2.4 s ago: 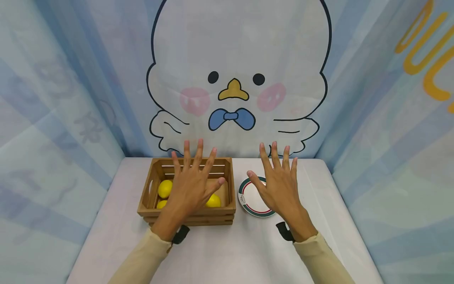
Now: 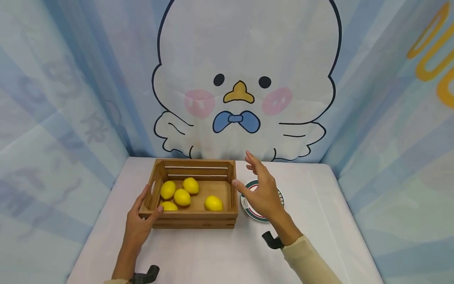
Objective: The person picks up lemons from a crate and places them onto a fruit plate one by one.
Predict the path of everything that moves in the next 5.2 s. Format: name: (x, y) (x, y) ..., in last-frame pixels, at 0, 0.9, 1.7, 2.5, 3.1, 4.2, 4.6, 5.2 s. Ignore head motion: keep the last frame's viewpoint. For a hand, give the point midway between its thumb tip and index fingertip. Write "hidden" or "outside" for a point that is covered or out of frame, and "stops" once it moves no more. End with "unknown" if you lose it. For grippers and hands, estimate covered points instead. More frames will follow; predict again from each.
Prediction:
right hand: (241, 167) (217, 171) (202, 165) (182, 163) (177, 170) (178, 190) (177, 193) (181, 199)

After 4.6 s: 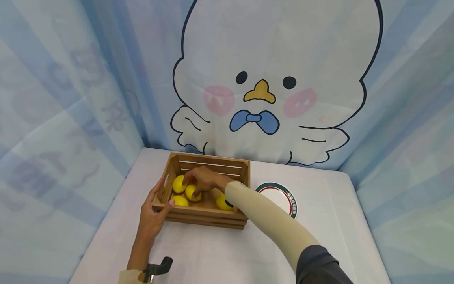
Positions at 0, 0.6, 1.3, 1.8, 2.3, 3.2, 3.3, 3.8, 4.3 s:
yellow lemon: (193, 193) (194, 197) (193, 193) (191, 188) (188, 184) (194, 172) (196, 171) (212, 164) (238, 163)
right hand: (190, 189) (194, 196) (194, 193) (191, 187) (188, 185) (194, 174) (196, 172) (213, 165) (239, 163)

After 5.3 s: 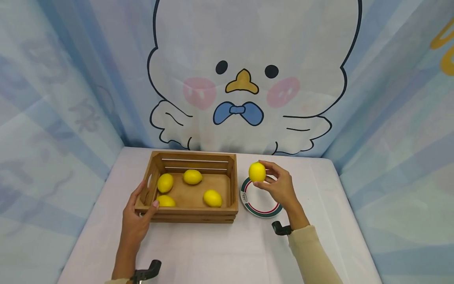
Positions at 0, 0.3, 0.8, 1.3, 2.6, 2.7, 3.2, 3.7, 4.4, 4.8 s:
yellow lemon: (258, 172) (259, 180) (259, 186) (258, 188) stops
right hand: (258, 172) (259, 178) (259, 184) (258, 185) (240, 157) (237, 157) (222, 156) (207, 155) (191, 157) (186, 159)

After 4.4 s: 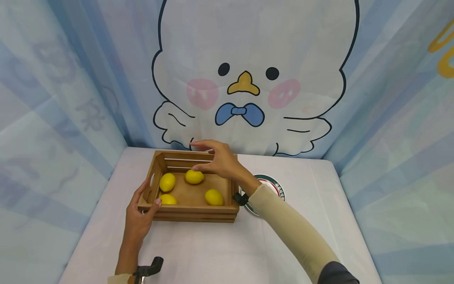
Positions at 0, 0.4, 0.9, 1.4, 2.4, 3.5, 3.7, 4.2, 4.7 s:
yellow lemon: (194, 177) (194, 177) (194, 177) (194, 177) (194, 177) (192, 183) (191, 183) (191, 191) (186, 189)
right hand: (193, 156) (188, 158) (186, 162) (185, 165) (187, 172) (190, 182) (190, 182) (191, 191) (186, 188)

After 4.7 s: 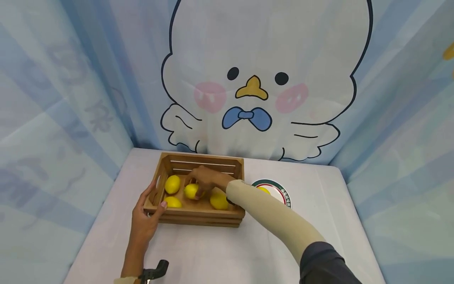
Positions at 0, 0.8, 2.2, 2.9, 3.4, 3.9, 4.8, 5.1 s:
yellow lemon: (192, 192) (189, 180) (236, 156) (263, 167) (271, 175) (274, 182) (277, 193) (277, 193)
right hand: (192, 191) (187, 181) (235, 155) (264, 164) (271, 172) (274, 180) (275, 188) (276, 188)

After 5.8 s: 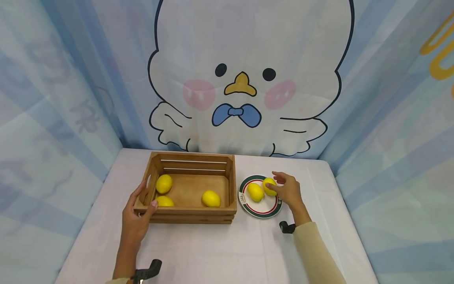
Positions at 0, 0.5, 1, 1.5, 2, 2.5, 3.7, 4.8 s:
right hand: (270, 177) (262, 167) (253, 163) (245, 164) (232, 166) (224, 170) (210, 182) (207, 193)

